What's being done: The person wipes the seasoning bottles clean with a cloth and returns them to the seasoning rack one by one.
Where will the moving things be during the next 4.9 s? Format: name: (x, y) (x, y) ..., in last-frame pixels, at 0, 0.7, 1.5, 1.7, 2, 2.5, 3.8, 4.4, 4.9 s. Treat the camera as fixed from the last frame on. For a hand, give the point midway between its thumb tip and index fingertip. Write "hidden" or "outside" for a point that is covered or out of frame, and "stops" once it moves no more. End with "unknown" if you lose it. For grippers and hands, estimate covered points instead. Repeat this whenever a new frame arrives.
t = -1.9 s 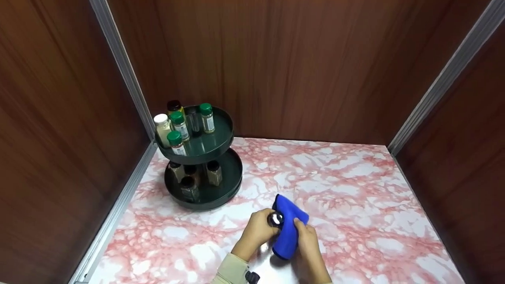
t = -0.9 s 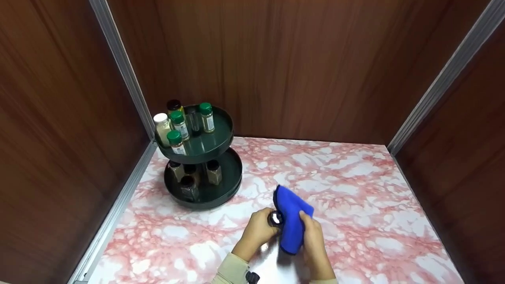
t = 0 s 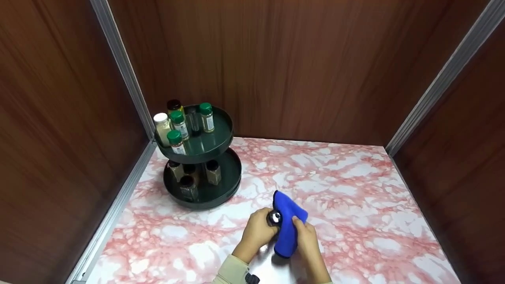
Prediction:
black-capped glass seasoning bottle: (274, 219) (270, 214) (271, 207) (272, 207) (275, 210) (269, 208) (272, 205) (262, 199) (243, 187)
left hand: (279, 218) (279, 212) (275, 202) (276, 203) (280, 205) (275, 203) (276, 200) (268, 195) (251, 183)
right hand: (295, 216) (297, 213) (302, 209) (309, 207) (301, 208) (309, 209) (299, 210) (300, 215) (303, 215)

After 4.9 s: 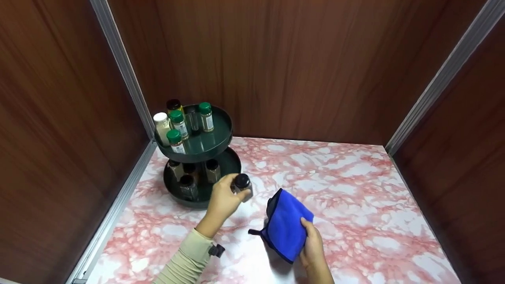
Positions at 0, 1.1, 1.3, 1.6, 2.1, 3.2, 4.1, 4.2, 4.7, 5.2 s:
black-capped glass seasoning bottle: (242, 186) (215, 177) (215, 177) (214, 178) (214, 180) stops
blue cloth with black trim: (288, 225) (293, 223) (293, 223) (294, 223) (295, 223) (303, 222) (315, 214) (316, 213) (329, 204) (311, 206)
left hand: (250, 182) (222, 171) (222, 173) (222, 175) (221, 177) (220, 178) (217, 176) stops
right hand: (302, 214) (308, 213) (309, 212) (310, 212) (311, 213) (319, 213) (327, 206) (328, 204) (337, 196) (318, 199)

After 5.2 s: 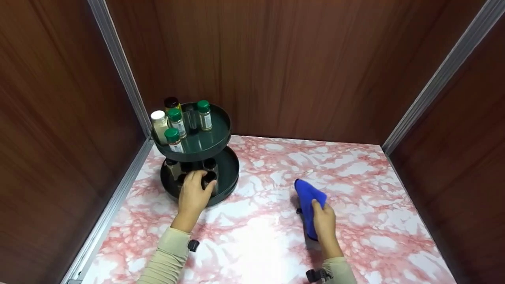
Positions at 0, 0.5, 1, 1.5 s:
blue cloth with black trim: (309, 205) (304, 205) (299, 207) hidden
left hand: (215, 174) (226, 179) (238, 192) unknown
right hand: (317, 198) (300, 203) (292, 206) unknown

